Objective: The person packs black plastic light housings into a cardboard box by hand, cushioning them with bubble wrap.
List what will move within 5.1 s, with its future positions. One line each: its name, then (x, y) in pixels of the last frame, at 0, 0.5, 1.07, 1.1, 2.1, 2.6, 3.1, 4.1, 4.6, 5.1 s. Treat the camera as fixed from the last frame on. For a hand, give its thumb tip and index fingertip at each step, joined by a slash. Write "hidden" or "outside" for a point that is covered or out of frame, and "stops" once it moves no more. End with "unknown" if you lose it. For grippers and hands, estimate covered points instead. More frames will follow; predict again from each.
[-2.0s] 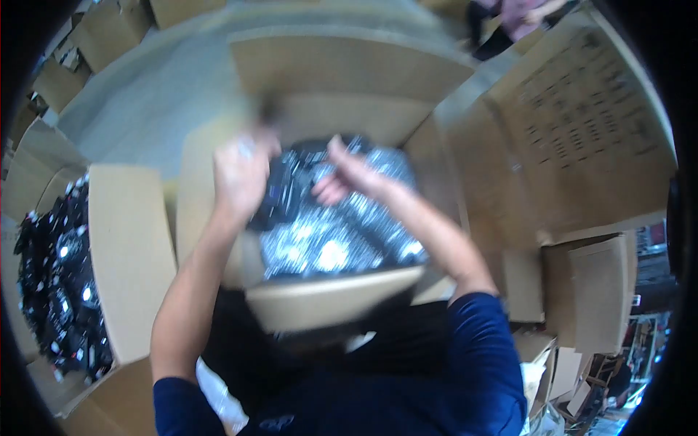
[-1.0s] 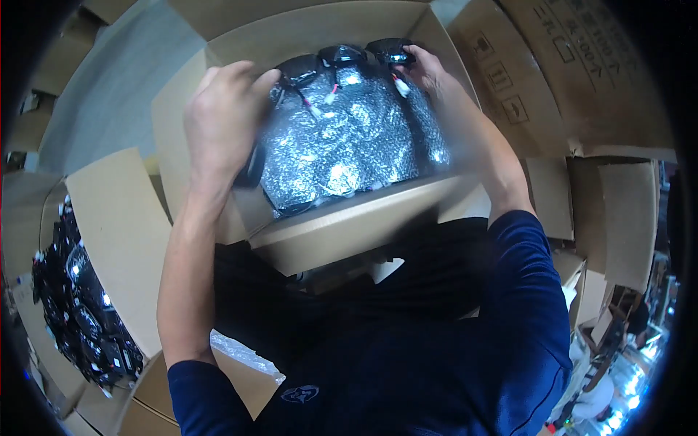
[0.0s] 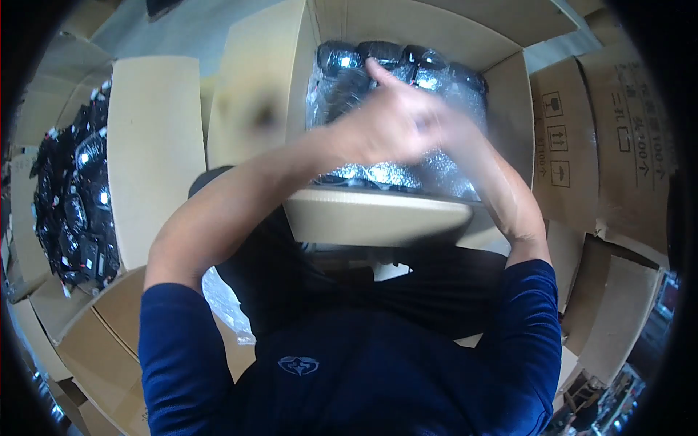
black plastic light housing: (347, 96) (363, 105) (336, 108) stops
black plastic light housing: hidden hidden hidden hidden hidden (98, 47) (381, 27) (402, 100) (390, 106) (390, 106)
black plastic light housing: hidden hidden hidden hidden hidden (78, 93) (310, 8) (288, 41) (315, 46) (422, 103)
left hand: (450, 136)/(444, 127) (444, 186)/(439, 161) (84, 129)/(73, 116) (101, 123)/(89, 103) (140, 79)/(118, 91) (47, 105)/(55, 104) outside (287, 30)/(277, 23) (308, 29)/(298, 29) (306, 5)/(309, 14)
right hand: (385, 77)/(365, 107) (357, 100)/(357, 103) (362, 134)/(368, 134) (368, 136)/(374, 137) (372, 149)/(371, 152) (369, 88)/(372, 83) (373, 35)/(362, 19) (407, 71)/(407, 82) (396, 75)/(414, 48) (446, 94)/(444, 93)

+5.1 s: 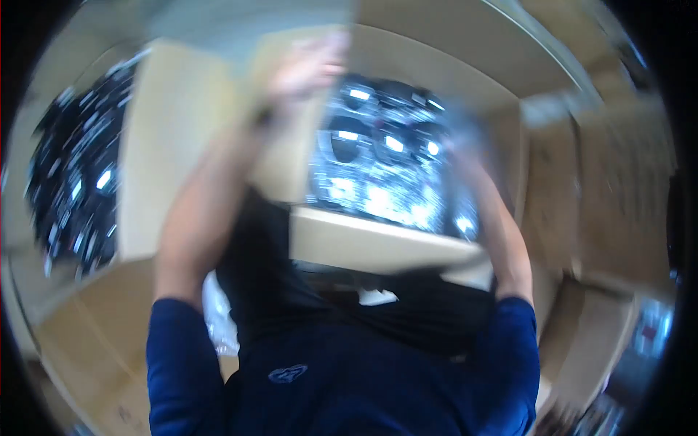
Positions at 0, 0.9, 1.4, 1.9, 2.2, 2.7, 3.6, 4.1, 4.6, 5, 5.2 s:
black plastic light housing: hidden hidden (91, 34) (461, 103) (478, 160) stops
black plastic light housing: hidden hidden (107, 85) (360, 142) (373, 128) (392, 80) (360, 187) (346, 183) stops
left hand: (356, 42)/(352, 49) (125, 102)/(108, 111) (82, 42)/(91, 39) (380, 52)/(387, 69) (380, 57)/(392, 70) (340, 46)/(376, 51) (316, 41)/(318, 43) (106, 91)/(99, 91) (107, 152)/(96, 144) (94, 153)/(86, 155) (87, 155)/(84, 156)
right hand: (453, 142)/(451, 140) (461, 149)/(460, 162) (470, 128)/(475, 128) (486, 98)/(487, 77) (494, 148)/(495, 152) (385, 148)/(410, 92) (365, 189)/(376, 167) (366, 195)/(375, 163) (372, 199)/(379, 169) stops

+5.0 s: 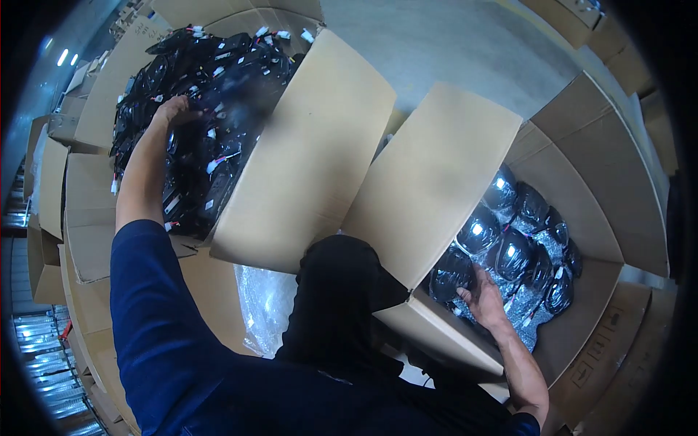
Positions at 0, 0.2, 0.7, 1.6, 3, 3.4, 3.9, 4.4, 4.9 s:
black plastic light housing: hidden hidden hidden outside (482, 297) (481, 293) (488, 311) stops
black plastic light housing: hidden hidden hidden hidden hidden hidden (204, 43) (614, 297) (504, 315)
black plastic light housing: hidden hidden hidden hidden hidden hidden outside (594, 225) (540, 168)
left hand: (195, 110)/(185, 108) (186, 108)/(182, 106) (169, 117)/(164, 110) outside/(215, 1) (167, 157)/(161, 147) (179, 143)/(171, 140) (189, 5)/(187, 9) (557, 154)/(557, 130) (506, 154)/(506, 157)
right hand: (461, 291)/(478, 264) (460, 291)/(478, 263) (460, 290)/(476, 261) (492, 276)/(511, 254) (494, 292)/(501, 281) (492, 293)/(500, 281) (501, 287)/(505, 267) (635, 276)/(632, 255) (518, 307)/(518, 294)

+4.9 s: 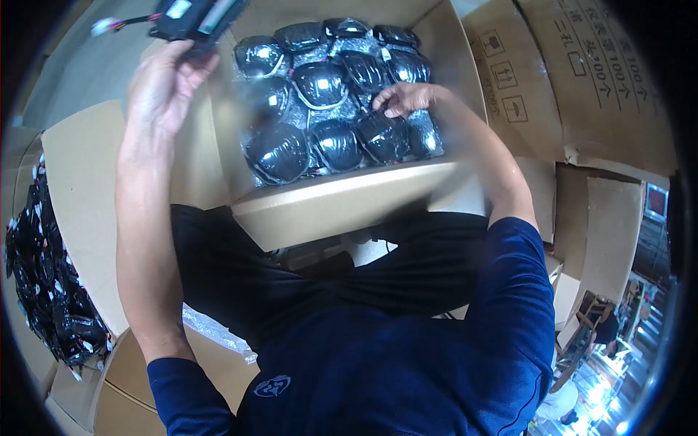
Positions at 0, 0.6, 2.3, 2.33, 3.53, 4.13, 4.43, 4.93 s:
black plastic light housing: (199, 19) (387, 61) hidden hidden (485, 181) hidden hidden hidden
clear bubble wrap sheet: (216, 332) (216, 332) (224, 306) (221, 310) outside (335, 83) (325, 88) (328, 102)
left hand: (184, 43)/(194, 42) (248, 17)/(277, 58) (187, 296)/(177, 294) (187, 302)/(183, 299) unknown
right hand: (384, 117)/(376, 109) (407, 51)/(394, 37) (366, 116)/(354, 94) (360, 119)/(347, 99) unknown

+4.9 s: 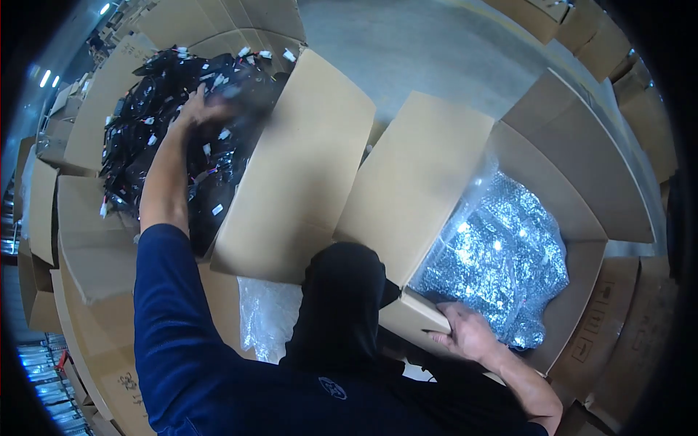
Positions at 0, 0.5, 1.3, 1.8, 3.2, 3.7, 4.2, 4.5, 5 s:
black plastic light housing: hidden (223, 53) (556, 199) (490, 175) stops
black plastic light housing: hidden (234, 91) (425, 164) (413, 156) (518, 195) stops
black plastic light housing: hidden hidden hidden hidden (236, 85) (246, 21) (535, 201) (543, 222) (543, 221)
left hand: (224, 108)/(204, 84) (224, 54)/(218, 64) (539, 142)/(515, 165) (468, 65)/(486, 88) (228, 90)/(225, 69) outside (232, 53)/(222, 49) (252, 89)/(244, 85) outside/(175, 12)
right hand: (433, 337)/(443, 309) (428, 334)/(436, 308) (566, 195)/(550, 182) (486, 177)/(488, 181) (537, 221)/(549, 217) (527, 182)/(534, 162) (552, 216)/(550, 207) (548, 232)/(546, 240) (547, 223)/(559, 234)

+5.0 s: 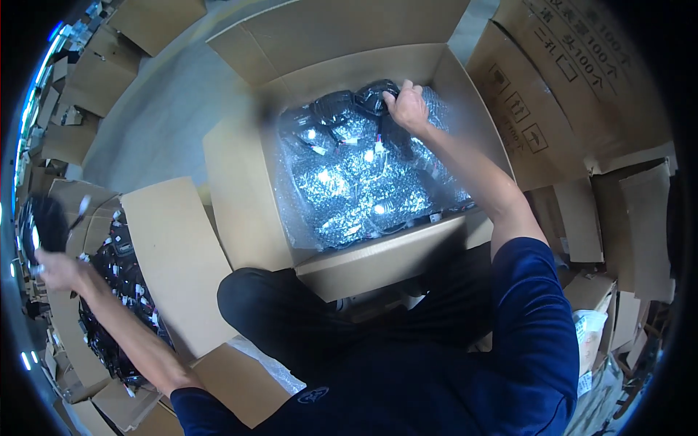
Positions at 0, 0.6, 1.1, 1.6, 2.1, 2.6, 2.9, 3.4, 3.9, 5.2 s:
black plastic light housing: (44, 231) (426, 93) (439, 100) (429, 99) stops
black plastic light housing: hidden hidden hidden hidden (68, 172) (356, 108) (319, 168) (312, 178) stops
black plastic light housing: hidden hidden hidden hidden (95, 226) (261, 165) (212, 136) (277, 179) (335, 217) (367, 149)
left hand: (41, 248)/(51, 248) (154, 145)/(161, 136) (133, 263)/(120, 250) (113, 272)/(111, 268) (52, 204)/(46, 193) (265, 103)/(250, 67) (189, 92)/(172, 87) (410, 230)/(412, 223) (410, 298)/(396, 282) (143, 310)/(129, 303)
right hand: (385, 95)/(408, 89) (439, 80)/(434, 83) (464, 98)/(472, 106) (454, 96)/(460, 105) (397, 62)/(395, 65) (371, 89)/(356, 92) (322, 163)/(333, 158) (344, 120)/(335, 170) (330, 234)/(339, 203) (389, 149)/(404, 152)

